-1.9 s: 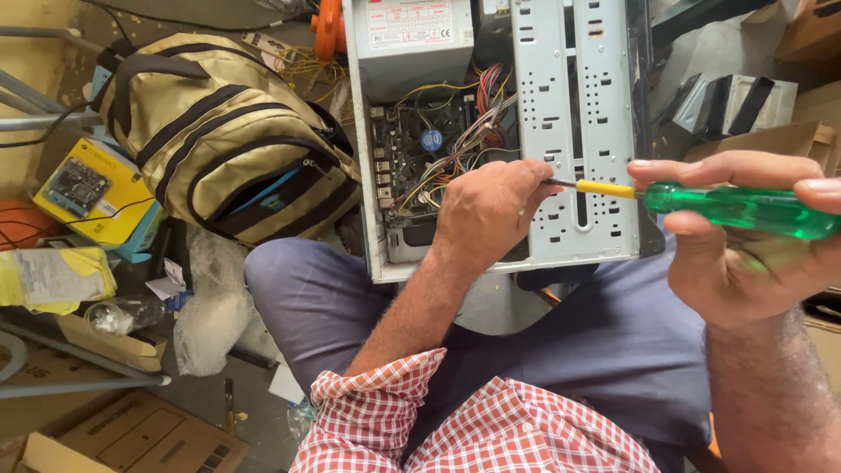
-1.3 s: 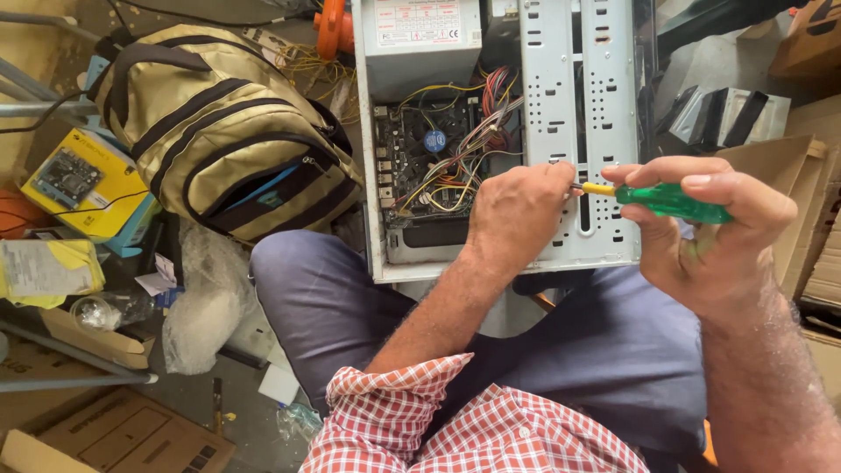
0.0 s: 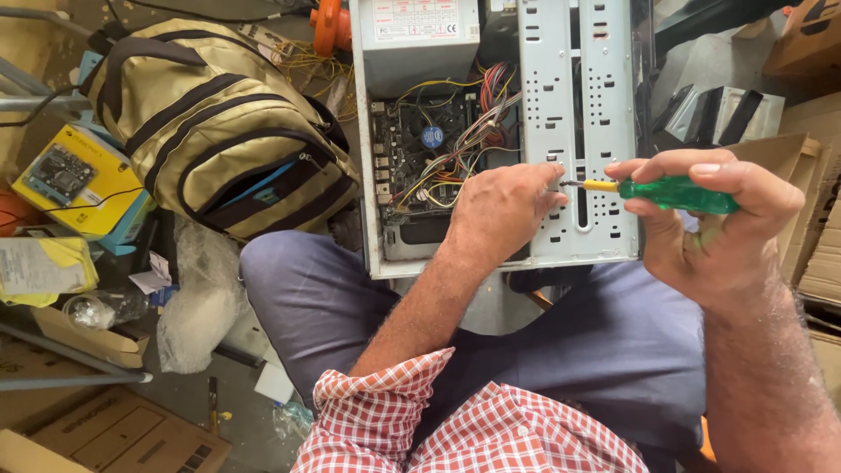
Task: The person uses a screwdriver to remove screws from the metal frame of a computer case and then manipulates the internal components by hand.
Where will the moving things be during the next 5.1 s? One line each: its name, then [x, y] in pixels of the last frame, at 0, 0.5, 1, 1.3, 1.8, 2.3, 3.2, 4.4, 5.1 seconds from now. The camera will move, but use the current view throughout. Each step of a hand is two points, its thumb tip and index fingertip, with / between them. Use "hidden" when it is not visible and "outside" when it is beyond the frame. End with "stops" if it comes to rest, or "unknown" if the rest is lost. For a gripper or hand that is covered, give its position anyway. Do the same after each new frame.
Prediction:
right hand: [629, 196]/[704, 174] [628, 199]/[705, 174] [624, 198]/[700, 169] [622, 198]/[695, 170] [621, 195]/[695, 169] [627, 195]/[705, 165] [631, 191]/[714, 160] [628, 191]/[707, 158] [625, 195]/[701, 162]

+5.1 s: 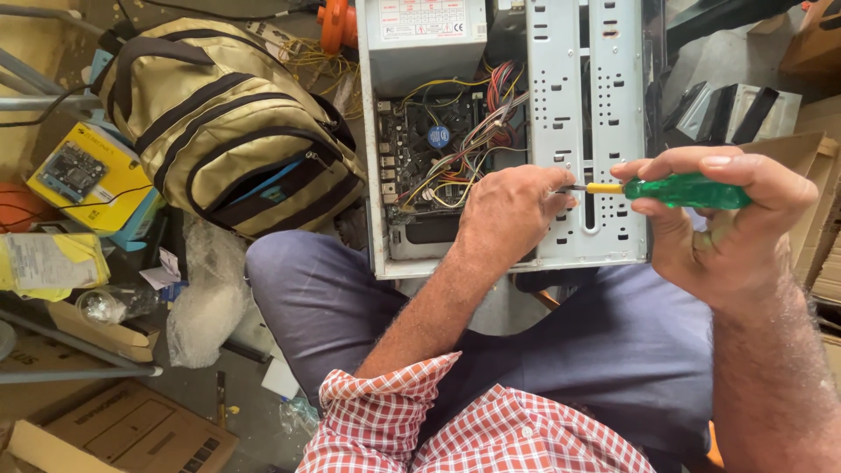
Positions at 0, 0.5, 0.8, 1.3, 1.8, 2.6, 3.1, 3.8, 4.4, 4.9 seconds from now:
green-handled screwdriver: [657, 189] [653, 191] [650, 190] [643, 187] [634, 178] [632, 183] [641, 193] [652, 200] [670, 258] [661, 247]
left hand: [573, 201]/[568, 183] [573, 201]/[567, 179] [572, 200]/[569, 180] [572, 200]/[569, 180] [499, 153]/[484, 135] [524, 179]/[514, 168] [570, 201]/[570, 190] stops
right hand: [633, 198]/[713, 167] [628, 200]/[706, 170] [627, 199]/[702, 169] [614, 196]/[694, 161] [663, 183]/[715, 152] [666, 190]/[721, 149] [662, 201]/[710, 164] [649, 207]/[707, 166] [673, 262]/[744, 279] [661, 255]/[731, 269]

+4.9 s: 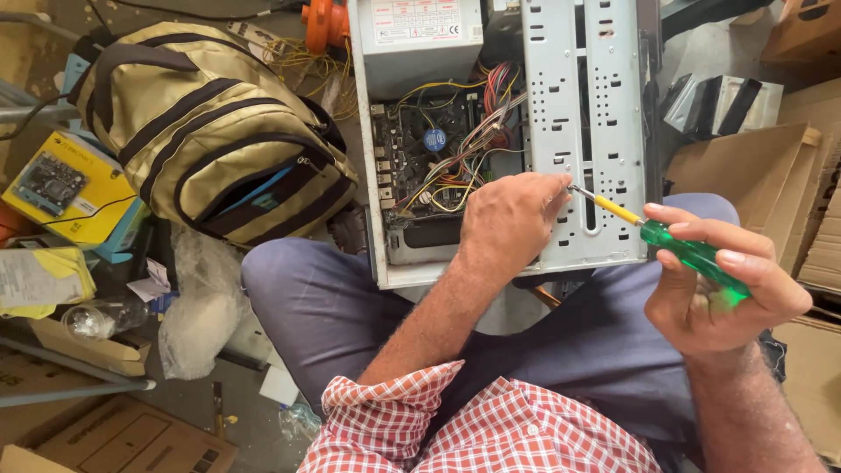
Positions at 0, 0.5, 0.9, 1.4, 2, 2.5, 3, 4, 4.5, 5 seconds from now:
green-handled screwdriver: [661, 238] [649, 245] [633, 240] [629, 215] [638, 200] [654, 194] [645, 190] [597, 205] [596, 201] [617, 200]
small silver screw: [570, 187] [568, 190] [562, 190] [553, 192] [556, 190] [562, 189] [559, 191] hidden hidden hidden
left hand: [566, 200]/[567, 182] [567, 201]/[565, 181] [547, 178]/[524, 142] [521, 195]/[518, 176] [510, 190]/[516, 182] [509, 193]/[513, 187] [511, 197]/[514, 190] stops
right hand: [661, 245]/[731, 257] [655, 245]/[712, 263] [636, 246]/[683, 254] [607, 220]/[682, 200] [631, 196]/[689, 177] [706, 186]/[690, 152] [681, 185]/[671, 110] [578, 203]/[573, 182] [571, 195]/[571, 187] [585, 196]/[581, 185]

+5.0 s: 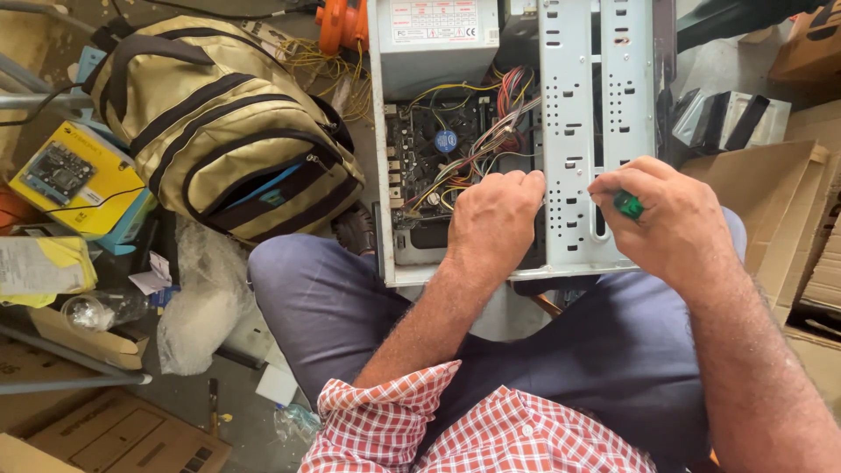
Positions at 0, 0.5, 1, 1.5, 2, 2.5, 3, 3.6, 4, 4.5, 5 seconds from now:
green-handled screwdriver: [629, 205] [621, 201] [616, 197] [604, 164] [593, 145] [587, 150] [688, 144] [641, 179] [628, 174] stops
right hand: [597, 200]/[594, 189] [593, 196]/[589, 186] [591, 198]/[582, 187] [588, 190]/[581, 178] [580, 187]/[582, 179] [574, 195]/[577, 187] [661, 174]/[642, 101] [622, 181]/[707, 140] [612, 178]/[681, 131] [611, 174]/[676, 127] [611, 174]/[670, 133]

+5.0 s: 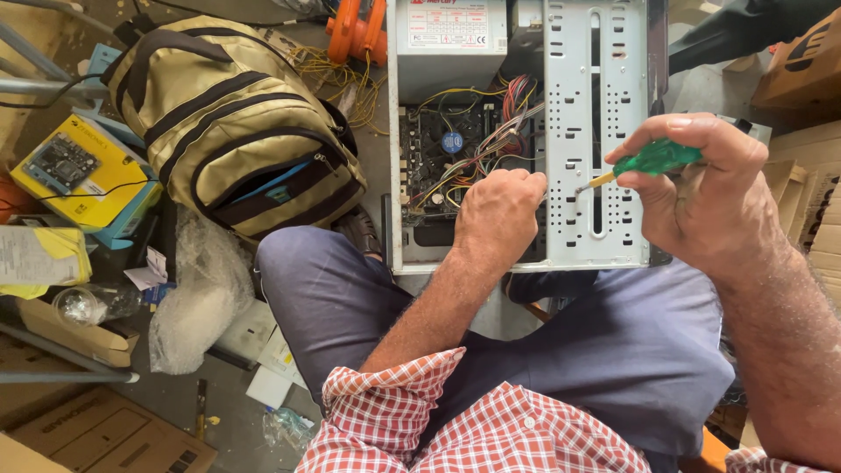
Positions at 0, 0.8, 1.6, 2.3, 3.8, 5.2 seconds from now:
green-handled screwdriver: [636, 164] [643, 152] [636, 155] [687, 155] [711, 158] [729, 156]
small silver screw: [577, 192] [580, 189] [575, 189] [585, 185] [558, 186] [584, 182]
left hand: [524, 199]/[530, 199] [526, 197]/[531, 198] [526, 197]/[531, 198] [540, 206]/[537, 146] [558, 195]/[562, 181] [587, 187]/[588, 175]
right hand: [620, 171]/[678, 129] [626, 160]/[693, 105] [624, 163]/[689, 110] [668, 166]/[763, 118] [720, 157]/[727, 131] [726, 160]/[747, 149]

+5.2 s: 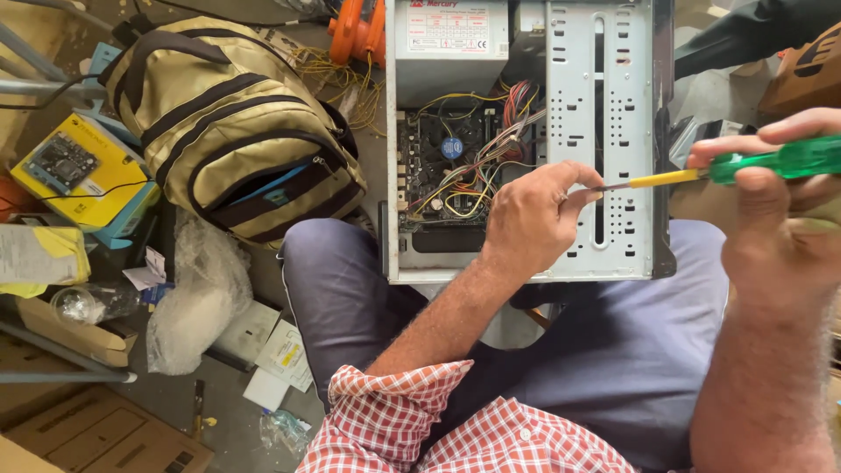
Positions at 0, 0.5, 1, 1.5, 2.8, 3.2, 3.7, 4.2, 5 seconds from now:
green-handled screwdriver: [736, 168] [744, 168] [692, 190] [677, 188] [670, 193] [671, 195] [668, 194] [640, 182] [657, 187]
small silver screw: [587, 191] [594, 189] [594, 200] [587, 196] [576, 201] [577, 202] [576, 201] [569, 202] [579, 197]
left hand: [591, 196]/[592, 183] [589, 194]/[594, 180] [581, 206]/[591, 196] [582, 202]/[580, 199] [531, 208]/[543, 170] [525, 205]/[535, 202] stops
right hand: [733, 172]/[755, 161] [770, 173]/[771, 166] [677, 194]/[770, 157] [650, 198]/[739, 165] [653, 206]/[731, 177] [661, 216]/[728, 177] [651, 210]/[724, 176] [623, 187]/[703, 137] [647, 193]/[749, 167]

